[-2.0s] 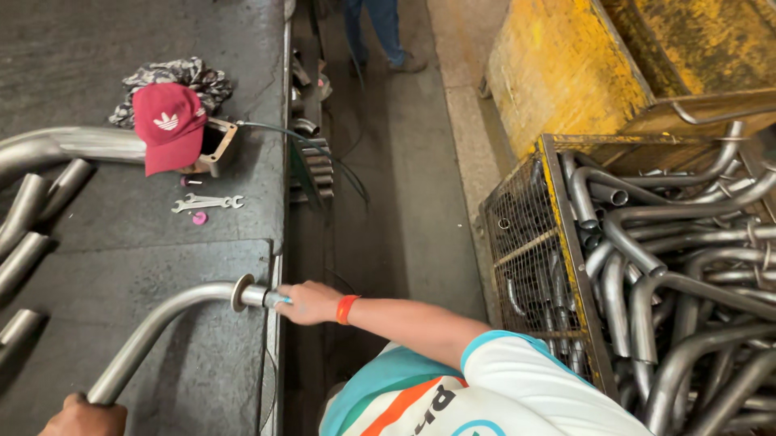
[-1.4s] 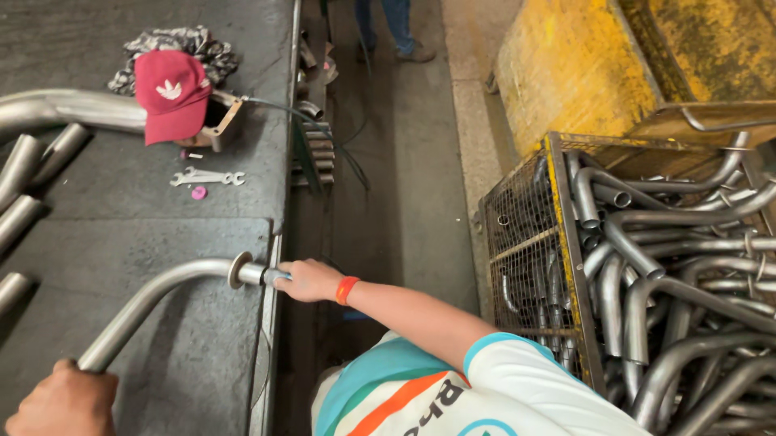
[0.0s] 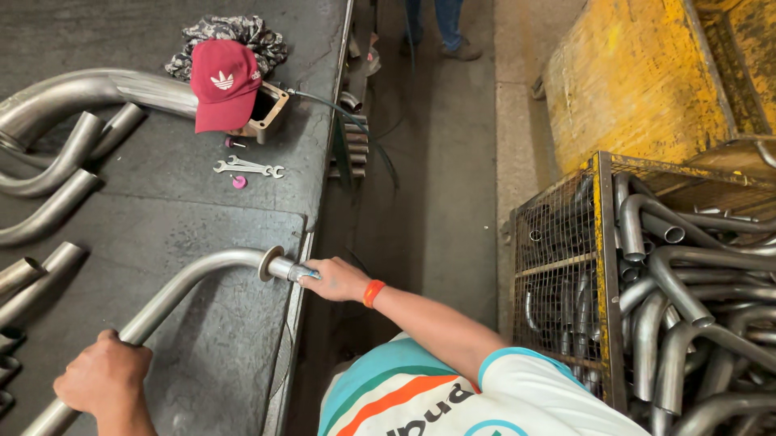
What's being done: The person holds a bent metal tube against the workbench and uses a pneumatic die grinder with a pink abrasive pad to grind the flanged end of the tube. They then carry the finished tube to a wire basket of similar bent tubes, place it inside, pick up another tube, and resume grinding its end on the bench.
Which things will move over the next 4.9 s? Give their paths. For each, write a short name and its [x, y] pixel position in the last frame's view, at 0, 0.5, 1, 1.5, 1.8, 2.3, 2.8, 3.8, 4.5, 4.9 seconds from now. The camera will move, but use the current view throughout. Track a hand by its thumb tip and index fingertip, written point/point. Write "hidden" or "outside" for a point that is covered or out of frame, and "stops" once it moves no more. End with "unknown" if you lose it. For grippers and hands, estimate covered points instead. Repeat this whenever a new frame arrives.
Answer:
bent steel tube with round flange: [131, 337] [134, 331] [131, 337] [131, 338] [130, 340] [129, 341] [129, 342] [187, 418] outside [64, 406]
pneumatic die grinder with pink tip and blue hose: [304, 274] [300, 271] [303, 274] [301, 272] [304, 271] [307, 272] [306, 274] [403, 274] [384, 276] [382, 260]
left hand: [122, 353]/[119, 353] [128, 355]/[121, 354] [124, 353]/[119, 347] [125, 351]/[122, 347] [125, 352]/[124, 348] [130, 351]/[124, 345] [128, 354]/[125, 346] [200, 435]/[190, 407] outside [59, 389]/[39, 397]
right hand: [301, 281]/[301, 269] [298, 282]/[308, 273] [296, 279]/[299, 270] [297, 279]/[302, 260] [298, 277]/[300, 272] [302, 278]/[302, 266] [300, 278]/[305, 261] [401, 279]/[398, 271] [381, 282]/[376, 272] [369, 275]/[374, 257]

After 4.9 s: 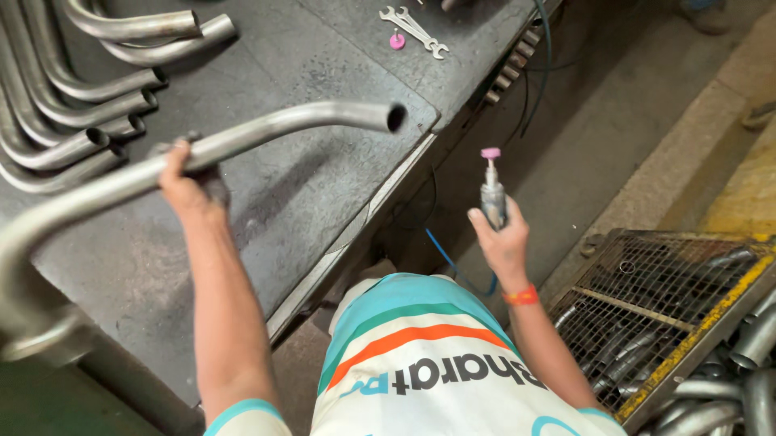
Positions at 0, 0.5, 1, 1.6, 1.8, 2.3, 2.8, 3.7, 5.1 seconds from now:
bent steel tube with round flange: [182, 161] [233, 166] [250, 156] [240, 144] [239, 151] stops
pneumatic die grinder with pink tip and blue hose: [493, 202] [427, 152] [419, 151] [435, 185] [448, 209] [444, 231] [433, 225] stops
left hand: [183, 145]/[168, 142] [226, 154]/[240, 152] [236, 173]/[225, 169] [235, 155]/[225, 154] [238, 164]/[231, 154] [235, 160]/[234, 155] stops
right hand: [472, 208]/[487, 195] [406, 163]/[433, 149] [403, 164]/[427, 152] [418, 200]/[442, 181] [441, 215]/[451, 195] [438, 240]/[450, 210] [428, 236]/[436, 203] [426, 230]/[432, 201] [427, 229]/[433, 203]

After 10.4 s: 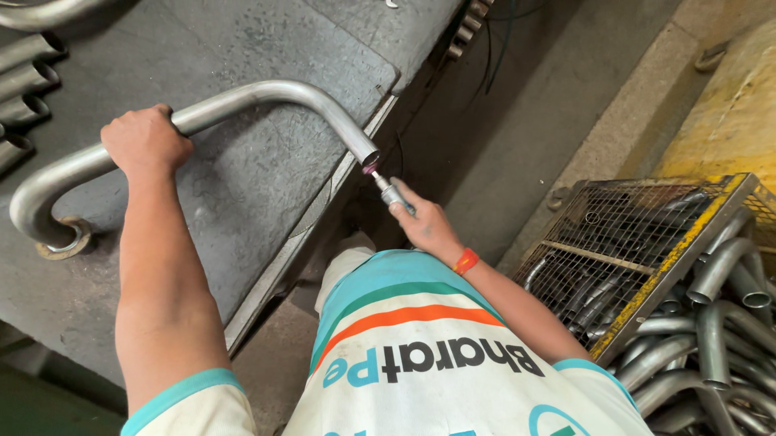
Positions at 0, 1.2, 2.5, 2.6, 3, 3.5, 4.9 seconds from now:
bent steel tube with round flange: [172, 126] [169, 132] [313, 174] [310, 171] [466, 181] [655, 294] outside
pneumatic die grinder with pink tip and blue hose: [394, 197] [328, 67] [298, 39] [298, 39] hidden hidden hidden
right hand: [394, 204]/[396, 176] [323, 84]/[341, 33] [424, 237]/[430, 217] [443, 246]/[455, 224] [530, 317]/[535, 299] [515, 376]/[523, 370] outside

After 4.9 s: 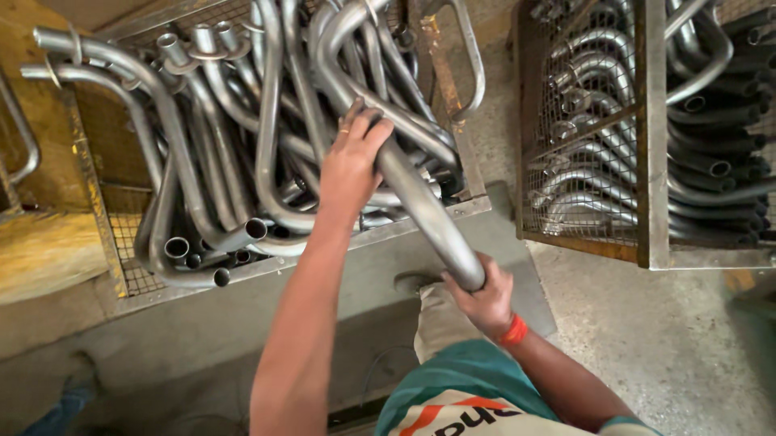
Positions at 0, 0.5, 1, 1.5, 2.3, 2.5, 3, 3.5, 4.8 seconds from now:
bent steel tube with round flange: [378, 143] [385, 65] [403, 73] [425, 69] [420, 83] [420, 75] [421, 72] [425, 74] [422, 89]
left hand: [377, 163]/[390, 127] [375, 187]/[375, 144] [372, 295]/[367, 272] [369, 331]/[367, 314] [378, 358]/[371, 345] [379, 358]/[369, 345] [375, 358]/[368, 345] [366, 368]/[362, 349] [354, 402]/[345, 395]
right hand: [446, 275]/[469, 253] [451, 166]/[442, 138] [474, 170]/[486, 123] [506, 158]/[546, 106] [472, 104]/[521, 89] [453, 99]/[496, 78] [450, 99]/[489, 73] [489, 78]/[530, 62] [370, 180]/[364, 150]

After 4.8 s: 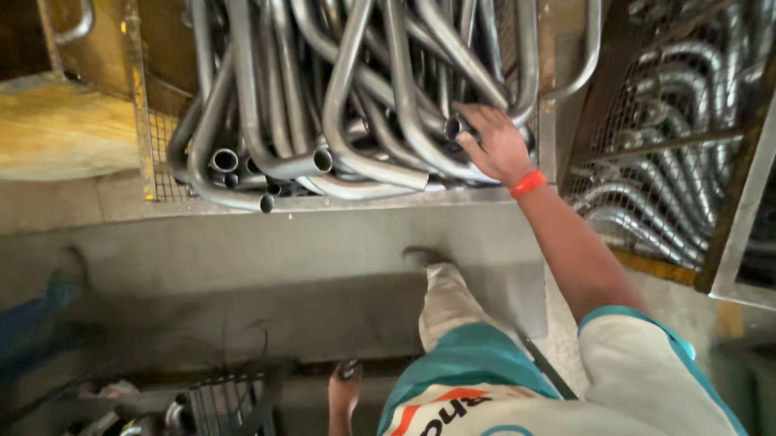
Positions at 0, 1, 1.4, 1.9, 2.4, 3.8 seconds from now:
bent steel tube with round flange: [527, 55] [504, 123] stops
left hand: [363, 357]/[353, 349] [363, 376]/[354, 370] [375, 416]/[362, 412] outside outside outside
right hand: [457, 138]/[459, 104] [419, 116]/[428, 93] [415, 134]/[434, 93] [399, 222]/[435, 168] [391, 334]/[404, 284] [408, 435]/[405, 402]

